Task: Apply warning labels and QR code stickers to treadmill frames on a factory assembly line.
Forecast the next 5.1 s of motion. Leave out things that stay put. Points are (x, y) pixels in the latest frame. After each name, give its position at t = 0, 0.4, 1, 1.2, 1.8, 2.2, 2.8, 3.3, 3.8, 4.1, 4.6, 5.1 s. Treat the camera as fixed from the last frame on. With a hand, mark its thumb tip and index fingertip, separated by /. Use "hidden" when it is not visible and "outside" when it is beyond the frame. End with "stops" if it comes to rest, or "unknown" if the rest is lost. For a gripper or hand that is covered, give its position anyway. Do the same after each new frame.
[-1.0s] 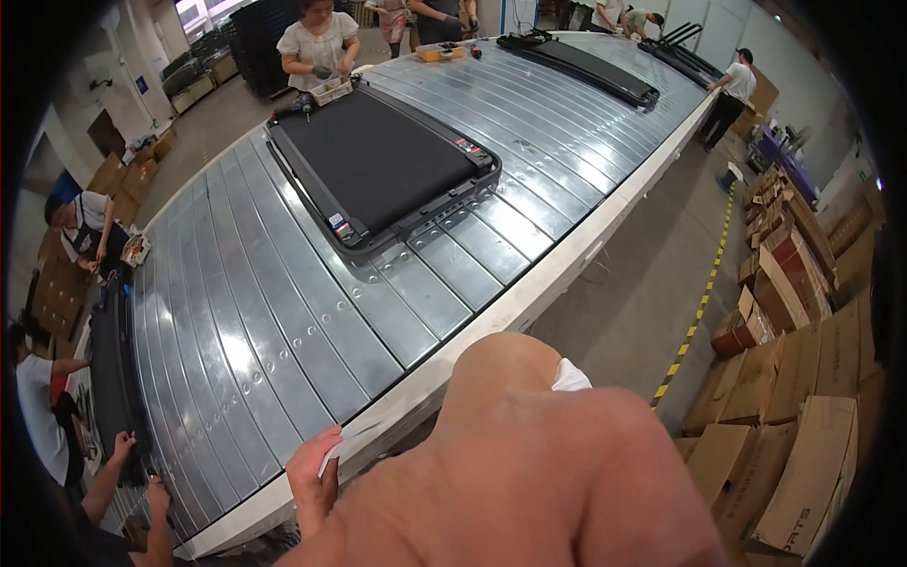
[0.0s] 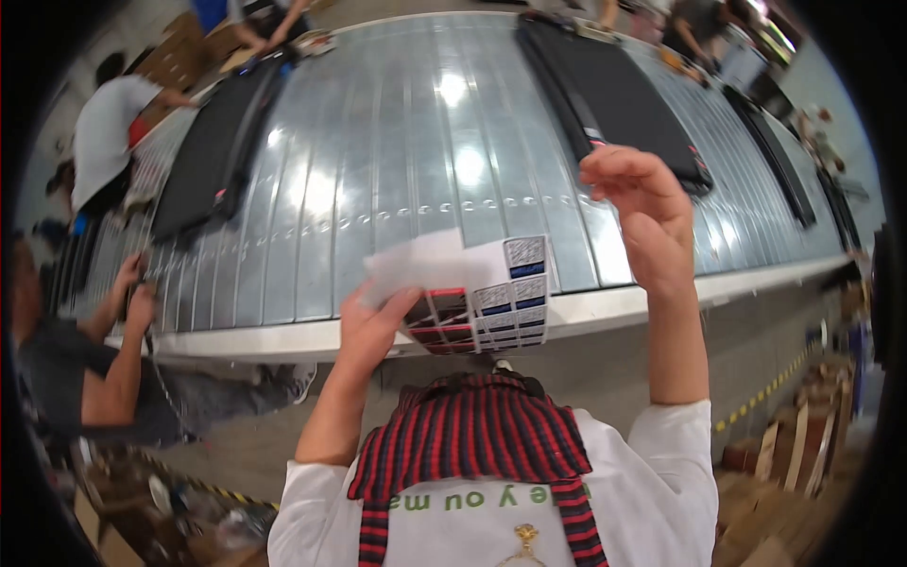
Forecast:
bunch of sticker sheets: (465, 295) (444, 272) (433, 277) (425, 262) (416, 263) (404, 268) (387, 272) (377, 276) (362, 284) (341, 248) (358, 253) (353, 226)
red and black warning label: hidden hidden hidden hidden hidden hidden hidden hidden hidden (398, 254) (328, 267) (358, 230)
left hand: (412, 290)/(411, 278) (400, 247)/(403, 237) (393, 247)/(398, 243) (399, 238)/(402, 233) (432, 253)/(434, 255) (409, 255)/(417, 263) (391, 269)/(397, 271) (385, 265)/(390, 269) (374, 271)/(376, 273) (324, 251)/(325, 239) (339, 248)/(344, 239) (325, 247)/(330, 234)
right hand: (623, 225)/(605, 161) (499, 268)/(491, 260) (455, 260)/(448, 235) (471, 226)/(474, 206) (444, 265)/(444, 260) (430, 265)/(429, 269) (408, 275)/(411, 275) (401, 276)/(403, 276) (387, 282)/(388, 287) (419, 249)/(416, 251) (348, 281)/(349, 269) (371, 284)/(368, 277)

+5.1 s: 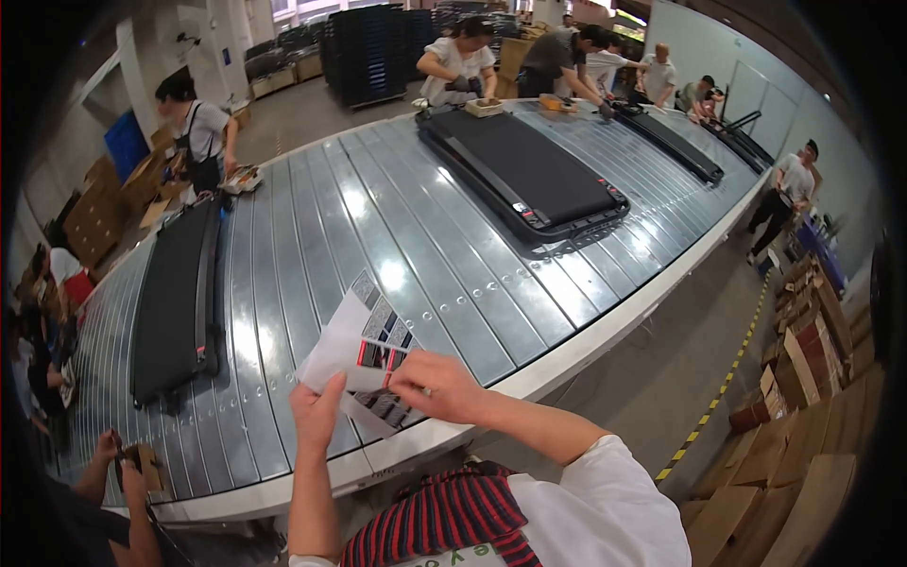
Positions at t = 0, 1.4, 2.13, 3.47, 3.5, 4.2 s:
bunch of sticker sheets: (361, 354) (251, 441) (199, 444) (206, 388) stops
red and black warning label: (377, 356) (222, 392) (193, 393) (222, 338) stops
left hand: (344, 378)/(342, 367) (254, 461)/(255, 455) (192, 459)/(189, 447) (205, 371)/(207, 370) stops
right hand: (401, 396)/(399, 390) (255, 425)/(229, 394) (214, 422)/(198, 395) (222, 333)/(225, 334) stops

